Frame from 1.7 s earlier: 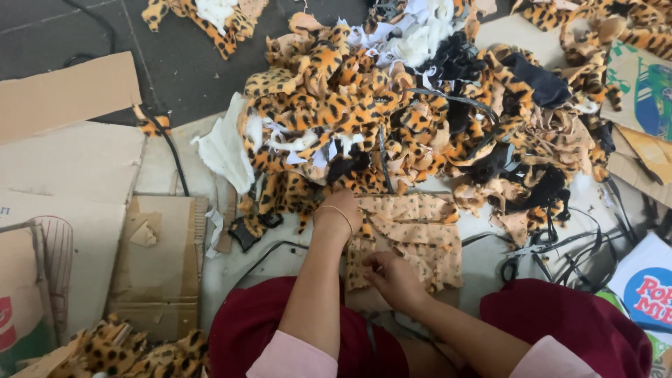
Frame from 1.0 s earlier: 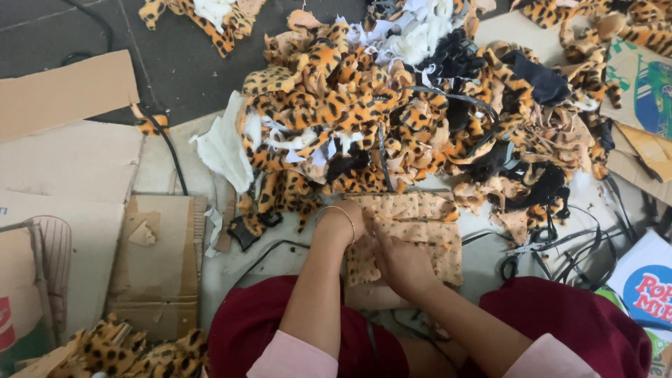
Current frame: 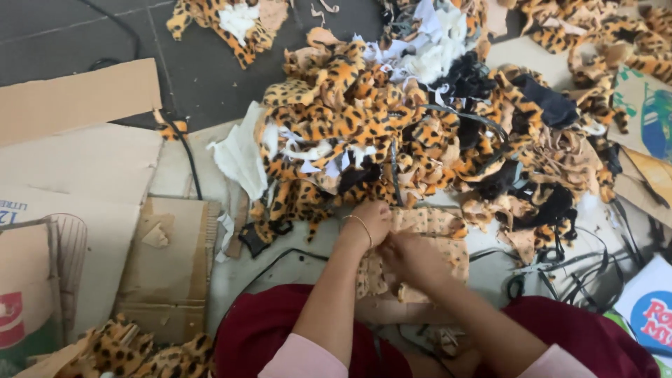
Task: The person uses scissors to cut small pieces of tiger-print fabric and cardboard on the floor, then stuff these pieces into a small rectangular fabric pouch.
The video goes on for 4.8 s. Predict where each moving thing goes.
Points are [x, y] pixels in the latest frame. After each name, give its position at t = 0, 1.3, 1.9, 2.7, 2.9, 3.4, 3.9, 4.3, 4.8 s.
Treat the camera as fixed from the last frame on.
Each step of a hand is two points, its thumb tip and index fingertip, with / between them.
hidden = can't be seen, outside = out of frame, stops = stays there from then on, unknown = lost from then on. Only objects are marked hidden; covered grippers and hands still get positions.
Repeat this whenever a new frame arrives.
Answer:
long orange spotted fabric scrap: hidden [378, 185] [478, 268] [386, 266] [379, 257] [388, 249] [374, 255] [381, 266] [392, 276]
left hand: [389, 222]/[391, 221] [358, 176]/[376, 159] [497, 258]/[526, 246] [357, 264]/[364, 253] [357, 252]/[363, 246] [345, 258]/[350, 252] [352, 260]/[356, 256] [357, 264]/[357, 256] [363, 266]/[366, 261]
right hand: [383, 259]/[385, 252] [415, 211]/[404, 196] [463, 285]/[479, 232] [456, 278]/[456, 271] [457, 268]/[454, 265] [461, 253]/[476, 241] [427, 275]/[438, 231] [424, 281]/[429, 272] [436, 326]/[447, 331]

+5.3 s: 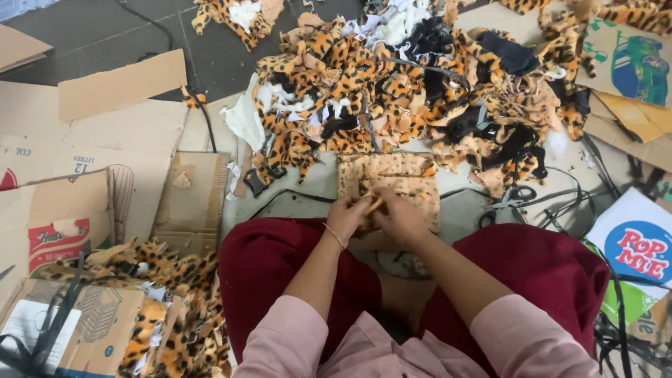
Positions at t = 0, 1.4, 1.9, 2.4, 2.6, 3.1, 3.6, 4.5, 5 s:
left hand: [375, 199]/[368, 200] [375, 218]/[376, 205] [371, 221]/[369, 207] [361, 223]/[365, 212] [360, 224]/[364, 215] [350, 222]/[353, 219] [361, 229]/[368, 217] [375, 205]/[375, 190] [331, 172]/[325, 160]
right hand: [372, 216]/[373, 199] [392, 210]/[401, 207] [394, 224]/[399, 207] [400, 238]/[408, 234] [406, 237]/[409, 231] [394, 237]/[397, 231] [380, 234]/[376, 231] [382, 209]/[379, 199] [385, 199]/[381, 192]

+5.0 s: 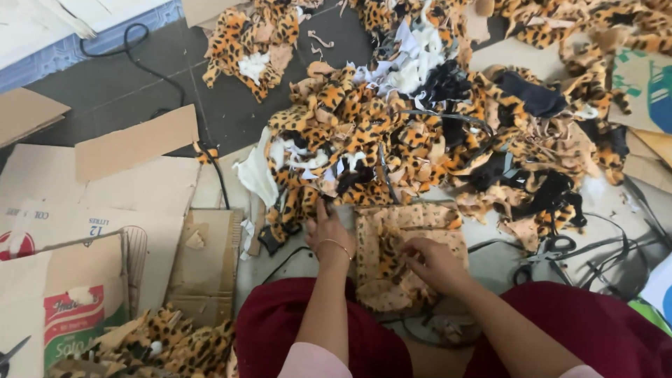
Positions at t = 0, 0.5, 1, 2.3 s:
long orange spotted fabric scrap: [391, 257] [392, 258] [396, 291] hidden
wide spotted fabric scrap with tan backing: [304, 202] [307, 200] [388, 235] [400, 250]
left hand: [347, 230]/[339, 216] [315, 214]/[317, 204] [365, 226]/[354, 208] [387, 257]/[380, 245]
right hand: [405, 261]/[401, 251] [408, 259]/[405, 252] [401, 252]/[404, 235] [422, 256]/[428, 239]

